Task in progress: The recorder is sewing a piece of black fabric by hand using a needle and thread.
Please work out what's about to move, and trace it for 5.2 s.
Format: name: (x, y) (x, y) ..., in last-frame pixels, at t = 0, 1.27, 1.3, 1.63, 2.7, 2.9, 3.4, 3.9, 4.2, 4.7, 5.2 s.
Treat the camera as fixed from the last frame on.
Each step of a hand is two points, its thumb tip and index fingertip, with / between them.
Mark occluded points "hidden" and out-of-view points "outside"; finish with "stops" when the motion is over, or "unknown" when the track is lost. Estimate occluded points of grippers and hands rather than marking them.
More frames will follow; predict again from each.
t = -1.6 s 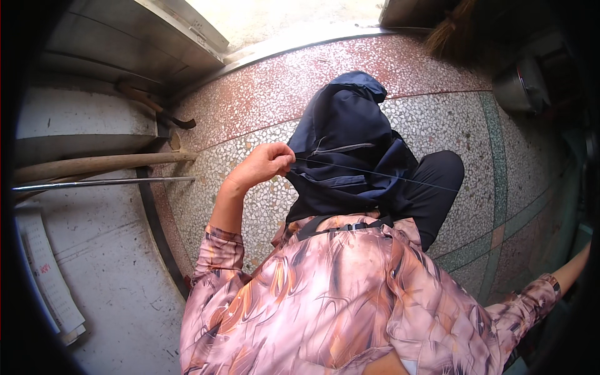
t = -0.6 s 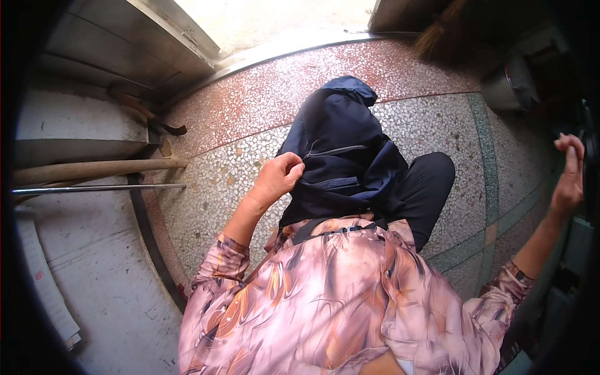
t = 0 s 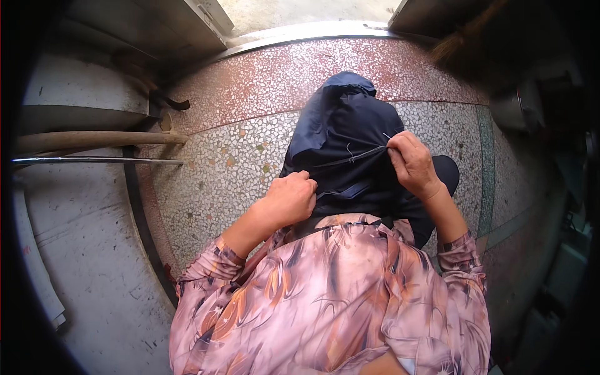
black and navy garment: (347, 155) (355, 155) (354, 157) (354, 187) (365, 170) (365, 170) (370, 167) stops
sewing needle with thread: (386, 136) (385, 173) (383, 174) hidden hidden hidden hidden hidden hidden hidden hidden
left hand: (313, 198)/(309, 194) (266, 145)/(284, 82) (259, 147)/(275, 80) (224, 199)/(246, 157) (352, 193)/(358, 185) (338, 192)/(346, 180) (345, 201)/(348, 182) (354, 211)/(360, 191) (357, 208)/(363, 196) (364, 201)/(364, 201) (360, 206)/(359, 205)
right hand: (394, 150)/(394, 148) (394, 198)/(394, 188) (393, 197)/(393, 187) (434, 247)/(430, 241) (429, 208)/(426, 207) (433, 204)/(428, 203) (437, 210)/(432, 209) (436, 219)/(433, 217) (436, 216)/(433, 215) (438, 215)/(434, 213) (426, 213)/(424, 208)

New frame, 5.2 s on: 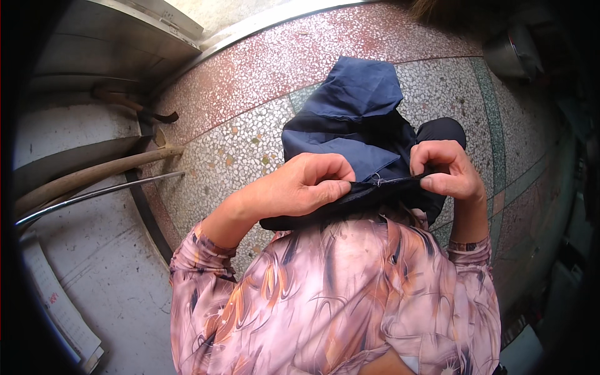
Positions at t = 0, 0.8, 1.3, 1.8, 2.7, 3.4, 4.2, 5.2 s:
black and navy garment: (356, 146) (356, 146) (356, 143) (356, 142) (354, 139) (356, 139) (356, 138) (358, 133)
sewing needle with thread: hidden hidden hidden (403, 144) (371, 173) (365, 176) (368, 174) (373, 167)
left hand: (349, 190)/(350, 189) (353, 189)/(356, 178) (353, 187)/(354, 185) (350, 177)/(353, 176) (343, 177)/(347, 171) (345, 177)/(349, 171) (351, 181)/(351, 173) (362, 177)/(366, 175)
right hand: (426, 185)/(424, 180) (402, 187)/(403, 186) (397, 184)/(398, 184) (423, 145)/(412, 140) (390, 179)/(391, 177) (386, 181)/(384, 179) (388, 178)/(384, 176) (383, 178)/(381, 165)

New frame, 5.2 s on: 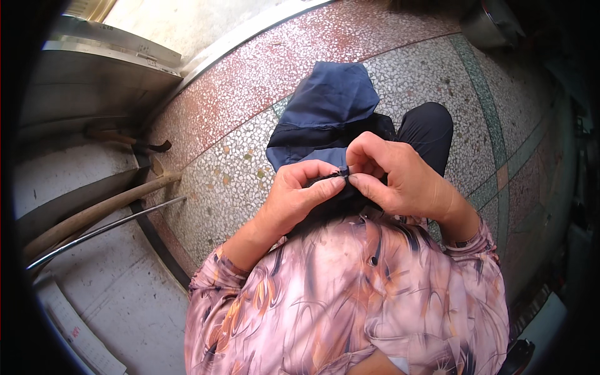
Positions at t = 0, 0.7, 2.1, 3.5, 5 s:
left hand: (339, 182)/(344, 179) (312, 182)/(317, 177) (284, 163)/(289, 156) (321, 197)/(328, 182) (331, 189)/(337, 181)
right hand: (359, 180)/(356, 168) (396, 184)/(379, 176) (568, 259)/(570, 259) (376, 186)/(363, 182) (364, 179)/(356, 177)

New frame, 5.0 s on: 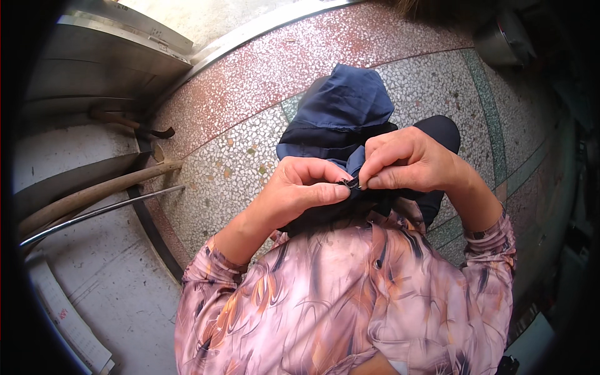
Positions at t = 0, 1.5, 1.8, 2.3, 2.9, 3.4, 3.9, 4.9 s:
black and navy garment: (339, 142) (342, 146) (341, 147) (356, 146) (341, 136) (341, 137) (338, 140) (343, 137)
sewing needle with thread: (358, 186) hidden hidden (436, 158) (352, 170) (349, 174) (353, 180) (355, 167)
left hand: (341, 192)/(347, 185) (300, 163)/(307, 156) (295, 158)/(302, 147) (326, 179)/(328, 171) (322, 185)/(328, 175) (326, 186)/(331, 175) (333, 188)/(339, 174) (345, 180)/(349, 173)
right hand: (375, 185)/(366, 183) (577, 229)/(570, 217) (560, 278)/(561, 275) (453, 160)/(451, 153) (381, 174)/(372, 169) (379, 179)/(372, 175) (372, 176)/(369, 176) (365, 177)/(358, 169)

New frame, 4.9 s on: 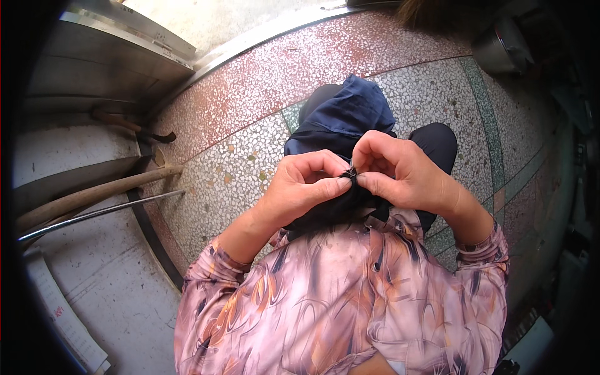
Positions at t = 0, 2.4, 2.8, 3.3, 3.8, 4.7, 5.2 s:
black and navy garment: (342, 143) (341, 152) (352, 152) (334, 148) (332, 156) (336, 154) (340, 151)
sewing needle with thread: (353, 172) hidden hidden (330, 154) (344, 169) stops
left hand: (344, 185)/(348, 178) (288, 173)/(292, 164) (303, 169)/(305, 159) (328, 210)/(335, 197) (320, 220)/(322, 202) (316, 203)/(320, 193) (334, 196)/(333, 190)

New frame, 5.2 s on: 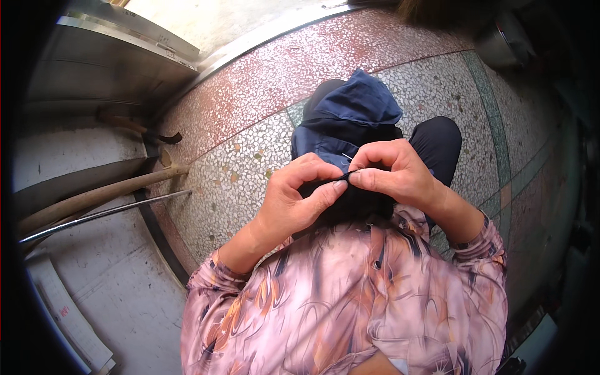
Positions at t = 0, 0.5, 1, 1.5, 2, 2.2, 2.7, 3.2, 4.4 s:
black and navy garment: (344, 142) (348, 147) (350, 143) (349, 144) (348, 144) (347, 143) (348, 145) (347, 146) (359, 138)
sewing needle with thread: (348, 157) (391, 148) (354, 183) (352, 182) (350, 183) (350, 184) (352, 184) (357, 180) hidden
left hand: (339, 187)/(338, 181) (321, 195)/(328, 184) (321, 195)/(328, 184) (319, 199)/(328, 186) (318, 200)/(325, 185) (320, 202)/(329, 188) (328, 200)/(335, 190) (332, 192)/(341, 182) (346, 181)/(357, 175)
right hand: (356, 178)/(355, 179) (405, 163)/(388, 138) (379, 181)/(371, 176) (380, 185)/(367, 179) (380, 186)/(364, 179) (377, 187)/(364, 181) (372, 185)/(367, 183) (372, 183)/(366, 181) (376, 192)/(364, 167)

